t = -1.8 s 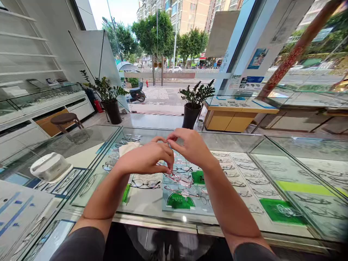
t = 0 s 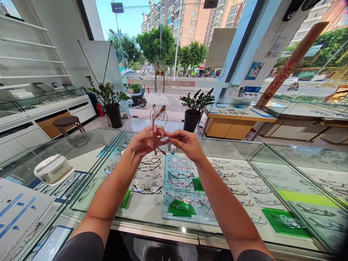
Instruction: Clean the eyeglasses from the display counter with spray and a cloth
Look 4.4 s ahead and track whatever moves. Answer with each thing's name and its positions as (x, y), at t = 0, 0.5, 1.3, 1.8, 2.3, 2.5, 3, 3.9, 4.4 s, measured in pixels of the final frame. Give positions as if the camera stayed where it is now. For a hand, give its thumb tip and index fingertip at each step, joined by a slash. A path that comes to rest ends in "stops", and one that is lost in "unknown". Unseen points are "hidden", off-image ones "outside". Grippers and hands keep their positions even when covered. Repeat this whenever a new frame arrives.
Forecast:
thin pink-framed eyeglasses: (158, 125) (157, 125) (181, 144) (180, 145) (180, 147) (183, 151) (173, 129) (177, 130) (176, 131)
left hand: (157, 130)/(156, 135) (154, 131)/(153, 136) (179, 154)/(173, 154) (177, 154)/(171, 155) (178, 158)/(171, 157) (180, 160)/(173, 160) (175, 135)/(169, 138) (176, 135)/(172, 139) (176, 136)/(172, 140)
right hand: (168, 140)/(169, 138) (169, 142)/(170, 140) (169, 147)/(173, 149) (167, 146)/(169, 148) (167, 147)/(171, 148) (167, 149)/(170, 151) (177, 131)/(177, 134) (187, 130)/(186, 134) (180, 132)/(190, 122)

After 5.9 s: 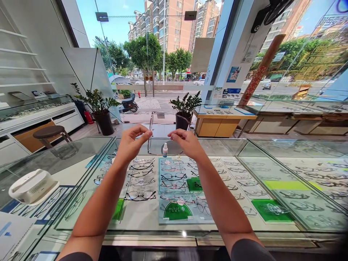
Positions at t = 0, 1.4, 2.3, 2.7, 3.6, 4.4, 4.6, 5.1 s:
thin pink-framed eyeglasses: (162, 125) (174, 155) (172, 168) (172, 166) (172, 159) (157, 140) (157, 145) (160, 155)
left hand: (152, 131)/(149, 137) (165, 162)/(161, 164) (168, 173)/(164, 175) (165, 171)/(163, 173) (168, 166)/(165, 168) (154, 140)/(152, 143) (155, 146)/(152, 148) (149, 142)/(150, 145)
right hand: (172, 135)/(168, 137) (155, 150)/(160, 148) (154, 150)/(158, 150) (154, 150)/(157, 150) (155, 145)/(159, 143) (152, 153)/(148, 143) (151, 162)/(145, 149) (153, 155)/(151, 151)

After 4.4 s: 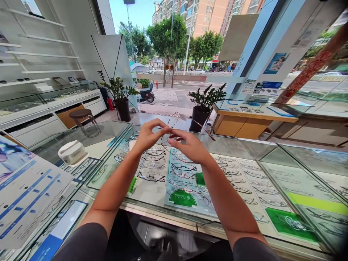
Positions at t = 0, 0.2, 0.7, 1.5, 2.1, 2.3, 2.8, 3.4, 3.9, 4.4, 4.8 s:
thin pink-framed eyeglasses: (173, 129) (172, 134) (174, 143) (196, 137) (207, 136) (206, 136) (195, 132) (167, 122) (172, 125) (189, 125) (189, 127)
small white spray bottle: hidden hidden hidden (177, 141) (180, 139) (180, 136) (160, 123) (151, 116) (157, 116) (169, 129) (168, 124)
beige cleaning cloth: (133, 145) (133, 145) (133, 145) (146, 133) (174, 137) (177, 141) (163, 139) hidden hidden hidden hidden
left hand: (170, 128)/(168, 131) (170, 134)/(167, 136) (165, 130)/(165, 133) (143, 133)/(146, 129) (182, 144)/(177, 136) (181, 138)/(178, 139) (164, 117)/(162, 117) (160, 111)/(164, 122) (166, 115)/(164, 124) (178, 128)/(174, 135) (173, 126)/(169, 132)
right hand: (167, 140)/(163, 130) (166, 148)/(160, 136) (168, 142)/(166, 139) (193, 139)/(186, 139) (204, 136)/(197, 137) (204, 136)/(197, 137) (192, 134)/(186, 136) (166, 131)/(159, 137) (168, 132)/(162, 138) (184, 124)/(177, 128) (185, 125)/(177, 129)

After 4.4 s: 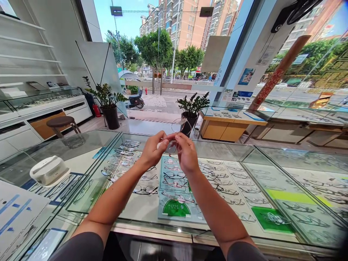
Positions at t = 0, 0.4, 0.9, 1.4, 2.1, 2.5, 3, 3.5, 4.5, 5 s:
thin pink-framed eyeglasses: (179, 136) (180, 138) (179, 138) (176, 139) (176, 140) (176, 141) (181, 138) (186, 136) stops
small white spray bottle: (160, 145) (159, 141) (127, 140) (131, 145) (138, 147) (140, 148) (153, 146) (155, 141) (167, 150) (158, 143)
left hand: (169, 140)/(165, 145) (164, 137)/(161, 143) (131, 142)/(130, 140) (136, 146)/(133, 144) (140, 149)/(137, 146) (136, 152)/(135, 147) (148, 143)/(145, 143) (156, 144)/(153, 141) (162, 153)/(161, 146) (159, 150)/(157, 147)
right hand: (175, 135)/(168, 139) (176, 137)/(168, 140) (176, 137)/(168, 140) (174, 138)/(167, 142) (174, 138)/(167, 142) (176, 137)/(168, 143) (181, 135)/(173, 139) (185, 133)/(177, 138) stops

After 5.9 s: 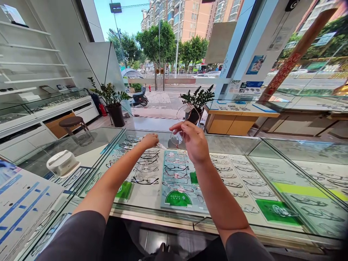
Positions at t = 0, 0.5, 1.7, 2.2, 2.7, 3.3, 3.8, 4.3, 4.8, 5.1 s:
beige cleaning cloth: hidden hidden (161, 138) (169, 145) (166, 135) (167, 137) (176, 138) (171, 144) (172, 143) (173, 140)
left hand: (157, 146)/(159, 145) (159, 147)/(158, 144) (166, 119)/(162, 125) (173, 128)/(171, 125) (167, 122)/(162, 128) (164, 122)/(161, 128) (173, 137)/(169, 138) (174, 130)/(167, 129) (176, 134)/(175, 140) (177, 137)/(177, 136)
right hand: (181, 125)/(173, 130) (179, 125)/(171, 130) (181, 124)/(173, 128) (181, 123)/(174, 126) (181, 123)/(174, 127) (182, 121)/(176, 124) (186, 119)/(179, 120) (181, 122)/(173, 124) stops

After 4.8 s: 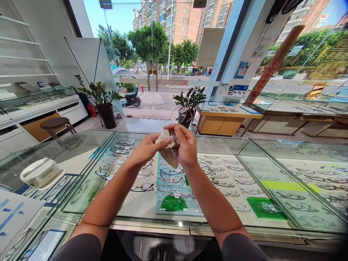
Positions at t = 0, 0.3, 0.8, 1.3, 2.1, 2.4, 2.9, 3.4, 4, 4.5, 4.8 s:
thin pink-framed eyeglasses: (178, 127) (178, 126) (176, 127) (171, 127) (170, 126) (168, 124) (160, 128) (160, 132) stops
beige cleaning cloth: (169, 148) (169, 145) (168, 144) (165, 145) (168, 147) (162, 140) (158, 139) (156, 135) (160, 143) (160, 145) (159, 146)
left hand: (173, 139)/(171, 145) (173, 142)/(173, 141) (171, 140)/(171, 141) (169, 134)/(168, 140) (166, 134)/(168, 143) (155, 123)/(161, 130) (157, 124)/(161, 130) (161, 127)/(160, 130) (167, 133)/(162, 134) (163, 130)/(161, 134) (167, 136)/(163, 137)
right hand: (175, 126)/(167, 129) (176, 125)/(169, 128) (175, 125)/(168, 128) (168, 130)/(160, 129) (171, 127)/(172, 132) (171, 129)/(171, 134) (162, 135)/(161, 139) (156, 142)/(157, 144) (158, 140)/(159, 140) (156, 143)/(160, 142) (154, 147)/(157, 143)

